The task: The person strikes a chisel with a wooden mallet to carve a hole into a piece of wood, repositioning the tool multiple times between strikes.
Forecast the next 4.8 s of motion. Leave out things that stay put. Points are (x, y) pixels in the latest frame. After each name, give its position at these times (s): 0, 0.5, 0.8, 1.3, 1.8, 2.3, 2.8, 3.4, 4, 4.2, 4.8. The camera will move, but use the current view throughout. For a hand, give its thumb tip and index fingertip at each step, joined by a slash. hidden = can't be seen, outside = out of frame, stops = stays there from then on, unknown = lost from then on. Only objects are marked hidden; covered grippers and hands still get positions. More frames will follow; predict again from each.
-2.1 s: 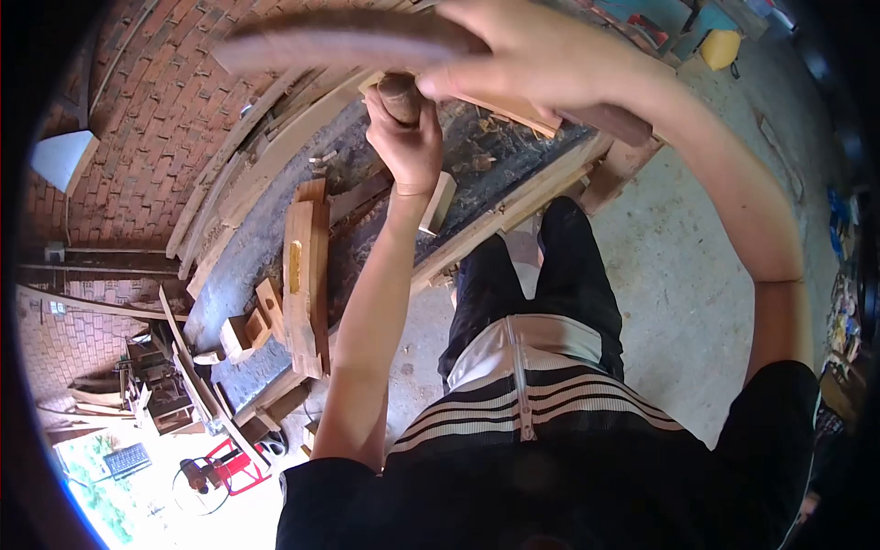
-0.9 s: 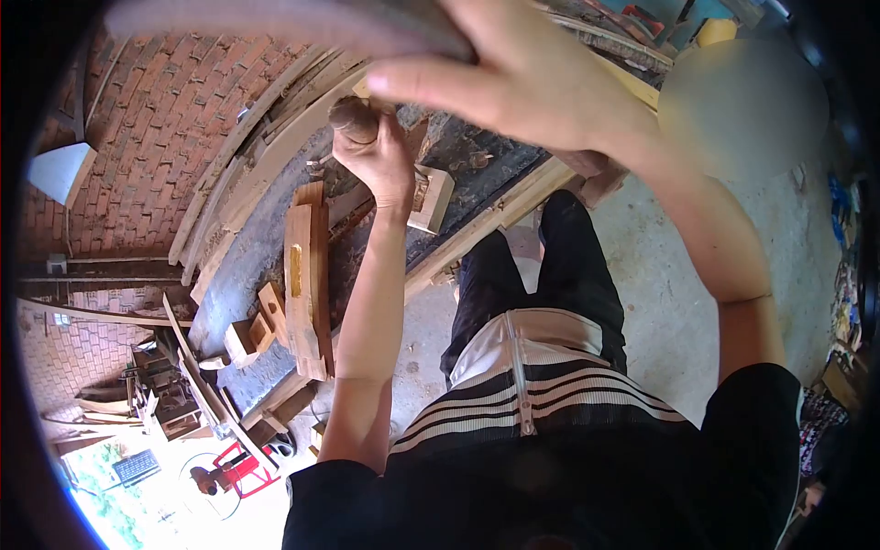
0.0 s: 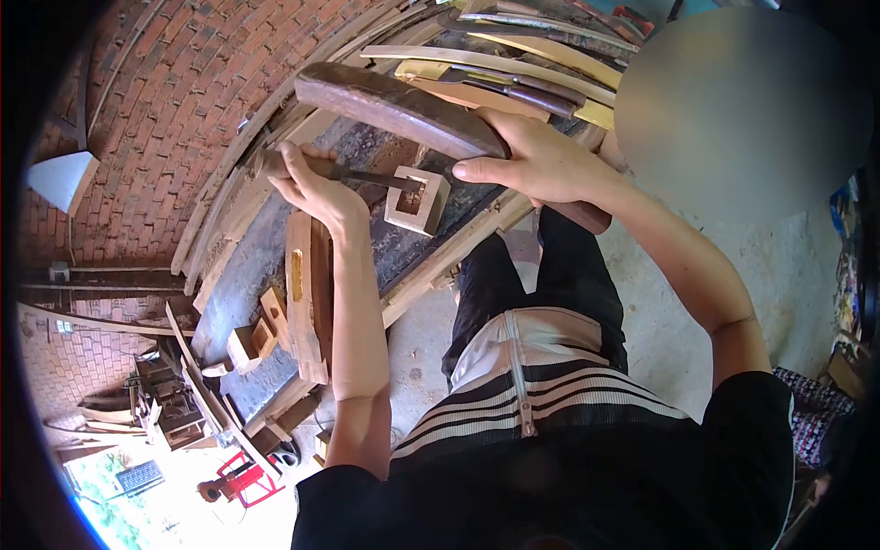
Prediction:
dark wooden club mallet: (457, 133) (457, 121) (411, 57) (313, 47) (458, 133) (479, 122) (362, 93) (421, 98) (476, 187) (467, 172) (344, 99)
wooden-handled chisel: (330, 169) (320, 149) (328, 129) (327, 138) (328, 201) (308, 160) (351, 132) (332, 142) (306, 177) (308, 173) (328, 164)
left hand: (285, 142)/(293, 154) (314, 114)/(299, 129) (341, 98)/(323, 110) (345, 114)/(322, 116) (282, 180)/(276, 198) (301, 123)/(293, 145) (387, 100)/(354, 106) (344, 112)/(320, 120) (299, 139)/(292, 161) (308, 132)/(299, 155) (359, 130)/(336, 128)
right hand: (459, 175)/(459, 120) (459, 159)/(461, 114) (392, 108)/(411, 77) (322, 108)/(334, 71) (455, 162)/(464, 146) (478, 154)/(486, 137) (348, 111)/(347, 59) (411, 148)/(425, 122) (476, 213)/(489, 197) (461, 199)/(473, 180) (367, 163)/(367, 114)

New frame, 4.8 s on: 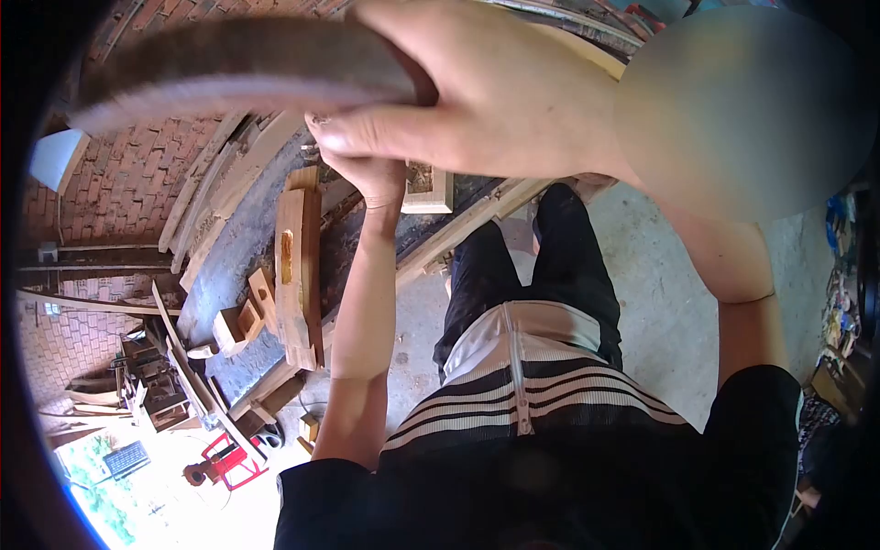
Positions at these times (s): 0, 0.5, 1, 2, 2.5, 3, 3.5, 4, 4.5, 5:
dark wooden club mallet: (357, 69) (391, 105) (479, 168) (377, 57) (421, 73) (475, 171) (479, 171) (451, 104) (370, 32) (460, 125)
wooden-handled chisel: (328, 142) (348, 135) (324, 186) (342, 114) (347, 126) (326, 180) (305, 141) (320, 114) (321, 117) (300, 156)
left hand: (364, 107)/(338, 103) (380, 101)/(339, 99) (273, 160)/(266, 178) (371, 84)/(342, 89) (362, 90)/(337, 98) (274, 155)/(268, 174) (304, 101)/(291, 124) (332, 79)/(313, 90) (338, 87)/(313, 92) (291, 118)/(279, 133)
right hand: (379, 142)/(381, 88) (403, 141)/(408, 78) (472, 194)/(479, 178) (366, 102)/(391, 51) (414, 106)/(435, 84) (474, 188)/(489, 190) (477, 185)/(489, 194) (443, 131)/(457, 130) (364, 89)/(383, 48) (457, 149)/(472, 134)

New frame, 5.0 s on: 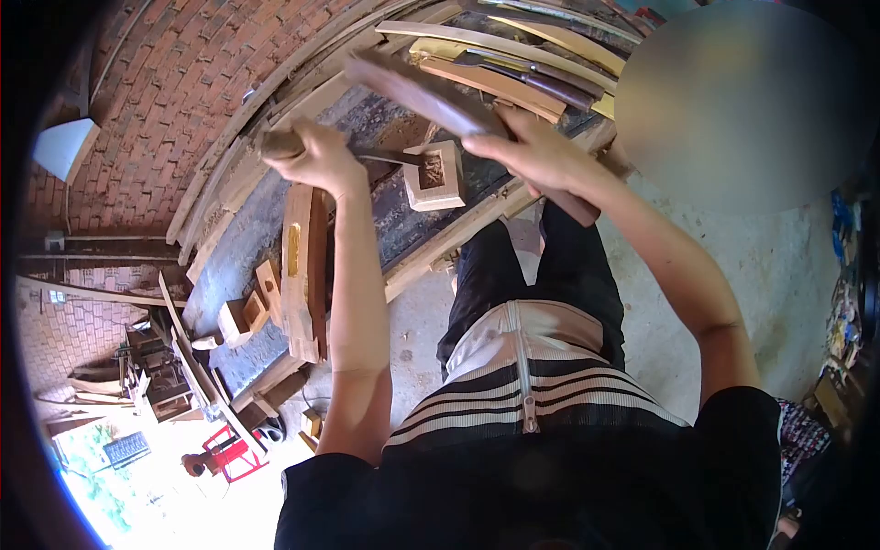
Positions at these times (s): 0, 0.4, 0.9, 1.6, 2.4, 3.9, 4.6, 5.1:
dark wooden club mallet: (467, 121) (485, 173) (478, 154) (386, 115) (483, 170) (473, 96) (403, 171) (457, 119)
wooden-handled chisel: (309, 148) (334, 165) (333, 144) (349, 153) (337, 179) (343, 165) (344, 178) (345, 188)
left hand: (302, 111)/(290, 126) (278, 135)/(274, 152) (333, 107)/(323, 126) (379, 111)/(345, 125) (270, 162)/(276, 175) (347, 124)/(323, 135) (370, 181)/(337, 152) (355, 141)/(347, 155)
right hand: (463, 144)/(479, 131) (483, 194)/(505, 187) (471, 171)/(485, 170) (402, 147)/(423, 96) (487, 195)/(510, 178) (460, 129)/(471, 124) (422, 212)/(447, 153) (458, 160)/(470, 144)

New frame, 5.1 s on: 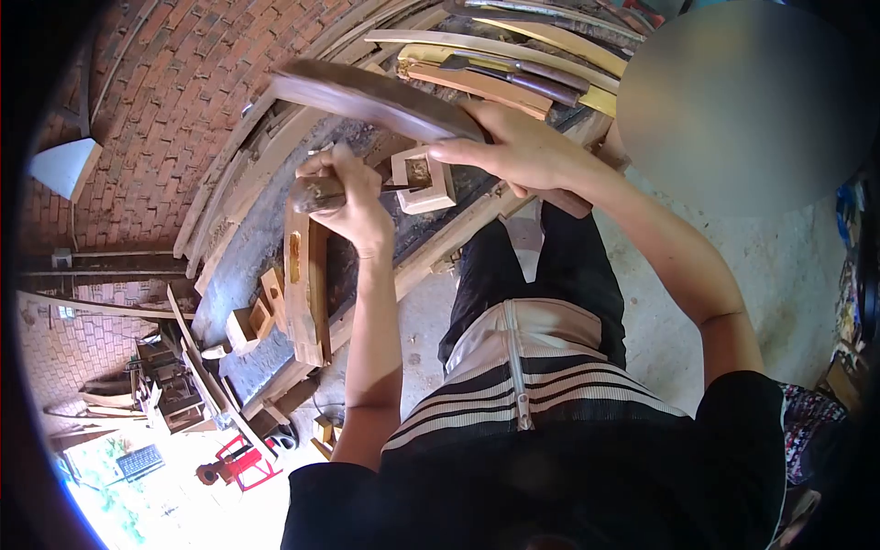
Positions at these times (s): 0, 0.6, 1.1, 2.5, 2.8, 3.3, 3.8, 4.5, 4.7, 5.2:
dark wooden club mallet: (433, 121) (465, 169) (466, 168) (461, 167) (462, 167) (462, 168) (357, 53) (431, 124) (460, 169) (461, 171)
wooden-handled chisel: (333, 194) (300, 163) (308, 150) (322, 195) (323, 193) (326, 158) (338, 146) (333, 200) (328, 210) (320, 193)
left hand: (340, 149)/(334, 163) (295, 121)/(312, 148) (309, 106)/(320, 136) (287, 159)/(304, 181) (267, 173)/(291, 190) (322, 115)/(332, 138) (368, 114)/(355, 129) (340, 150)/(343, 173) (315, 168)/(327, 195) (286, 154)/(307, 180)
right hand: (434, 160)/(450, 144) (468, 192)/(487, 182) (468, 192)/(485, 180) (465, 190)/(486, 173) (466, 189)/(489, 176) (466, 191)/(491, 178) (362, 120)/(384, 83) (431, 157)/(452, 141) (462, 191)/(487, 174) (466, 194)/(490, 178)

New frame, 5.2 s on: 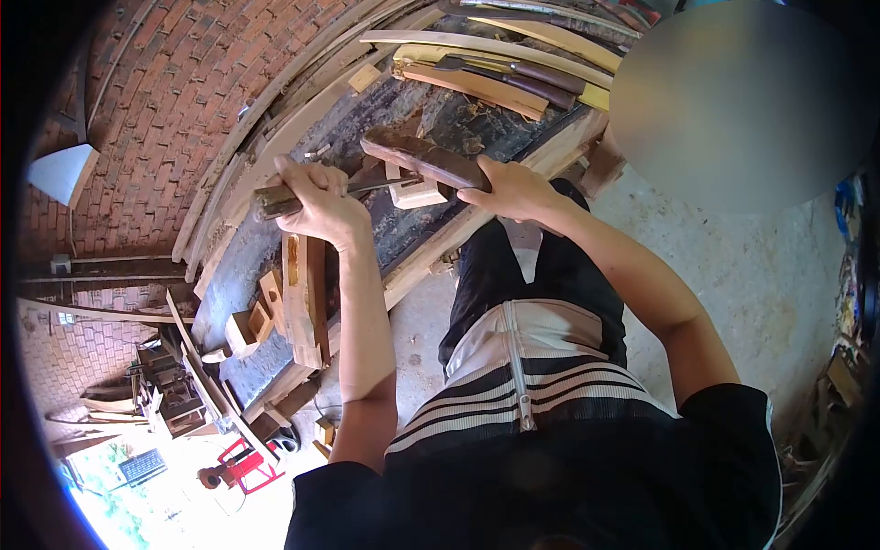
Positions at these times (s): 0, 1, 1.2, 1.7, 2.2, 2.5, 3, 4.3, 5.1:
dark wooden club mallet: (458, 170) (394, 146) (365, 95) (460, 171) (456, 175) (459, 176) (459, 139) (452, 166) (494, 79)
wooden-handled chisel: (316, 195) (334, 156) (338, 149) (318, 166) (327, 170) (314, 152) (344, 150) (296, 158) (389, 114)
left hand: (281, 157)/(303, 183) (381, 118)/(369, 117) (375, 117)/(365, 122) (325, 126)/(327, 155) (275, 136)/(305, 147) (298, 118)/(326, 142) (368, 116)/(361, 132) (307, 118)/(317, 146) (411, 96)/(397, 95)
right hand: (463, 194)/(487, 178) (432, 174)/(448, 121) (393, 150)/(404, 86) (465, 194)/(485, 167) (469, 202)/(489, 173) (469, 202)/(490, 174) (461, 165)/(472, 160) (462, 193)/(482, 178) (475, 116)/(486, 107)

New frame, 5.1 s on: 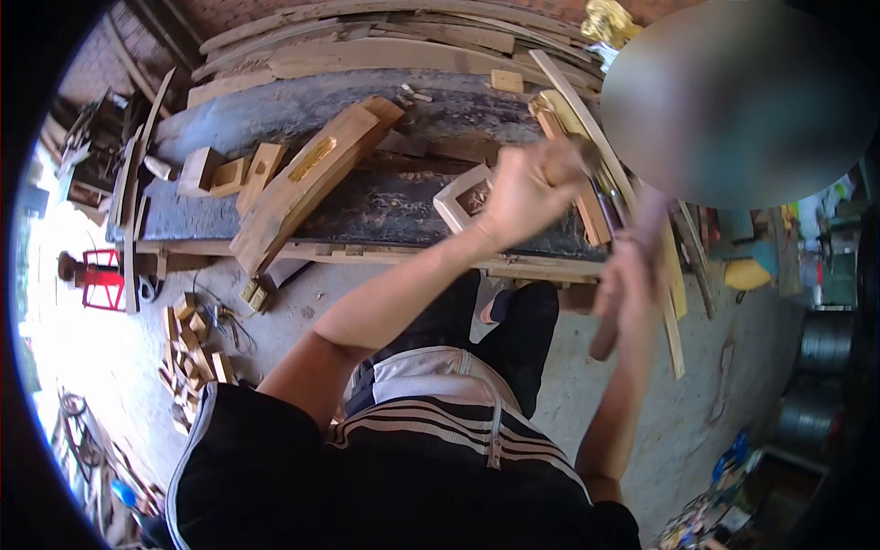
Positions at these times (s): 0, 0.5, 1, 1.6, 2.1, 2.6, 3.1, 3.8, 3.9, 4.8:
dark wooden club mallet: (643, 234) (680, 258) (541, 210) (512, 232) (538, 221) (573, 209) (548, 209) (518, 232) (517, 232) (627, 166)
wooden-handled chisel: (557, 168) (580, 215) (483, 118) (465, 142) (450, 156) (437, 156) (431, 181) (445, 137) (458, 130) (465, 127)
left hand: (587, 178)/(578, 164) (588, 232)/(589, 204) (526, 109)/(503, 131) (476, 99)/(474, 123) (494, 128)/(475, 149) (490, 149)/(473, 129) (468, 136)/(454, 166) (475, 95)/(460, 129) (494, 97)/(476, 126) (520, 149)/(505, 138)
right hand: (612, 245)/(611, 236) (617, 303)/(633, 271) (536, 255)/(545, 247) (506, 267)/(525, 258) (524, 254)/(533, 240) (550, 260)/(592, 225) (531, 239)/(541, 223) (510, 252)/(506, 249) (509, 252)/(505, 248) (585, 247)/(618, 210)

